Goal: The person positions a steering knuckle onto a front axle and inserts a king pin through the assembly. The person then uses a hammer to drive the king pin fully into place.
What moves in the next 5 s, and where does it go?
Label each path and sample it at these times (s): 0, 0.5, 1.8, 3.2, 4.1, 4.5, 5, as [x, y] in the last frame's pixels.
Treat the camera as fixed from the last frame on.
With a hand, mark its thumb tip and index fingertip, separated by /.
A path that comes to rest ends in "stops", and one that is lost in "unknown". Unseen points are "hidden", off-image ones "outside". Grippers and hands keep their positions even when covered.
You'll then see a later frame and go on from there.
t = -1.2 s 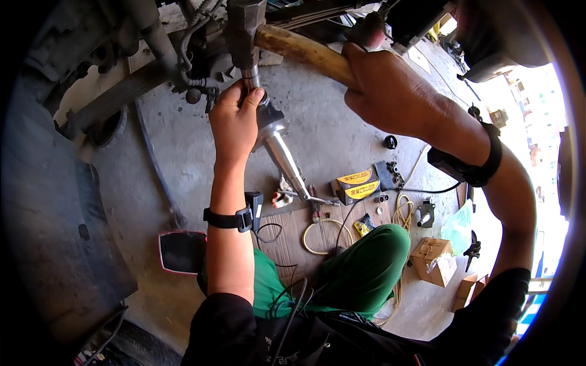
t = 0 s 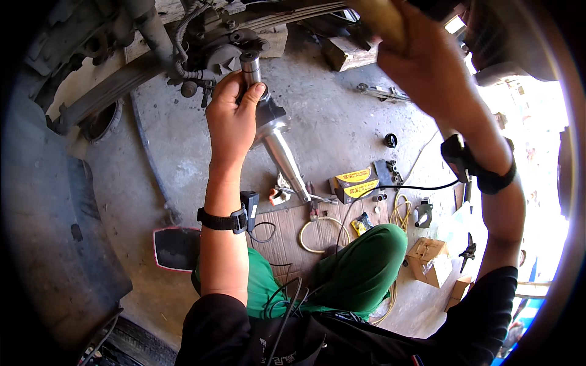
wooden-handled sledgehammer: [377, 14] [361, 12] [373, 15] [304, 20] [300, 59] [300, 35] [329, 105]
steel king pin: [251, 70] [253, 71] [250, 79] [247, 85] [247, 85] [247, 85] hidden
left hand: [258, 84]/[254, 75] [261, 94]/[249, 77] [261, 95]/[249, 81] [225, 103]/[233, 78] [219, 100]/[231, 81] [217, 106]/[223, 83] [203, 97]/[196, 83]
right hand: [378, 55]/[375, 21] [374, 64]/[374, 43] [377, 38]/[382, 17] [371, 58]/[362, 39] [358, 95]/[352, 67] [354, 88]/[345, 56] [314, 151]/[327, 131]

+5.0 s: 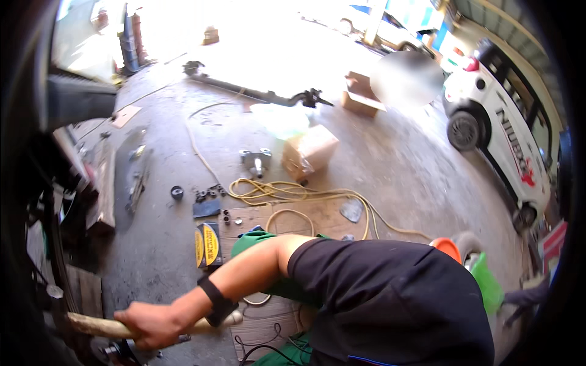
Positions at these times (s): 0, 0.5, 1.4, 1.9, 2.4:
wooden-handled sledgehammer: [105, 328] [232, 320] [120, 318] [124, 321] [128, 324]
left hand: outside [109, 320]/[100, 317] [107, 354]/[106, 354] [106, 357]/[101, 356] [108, 358]/[105, 360]
right hand: [137, 343]/[124, 329] [142, 344]/[129, 326] [154, 333]/[143, 323] [154, 337]/[146, 327] [151, 340]/[145, 328]

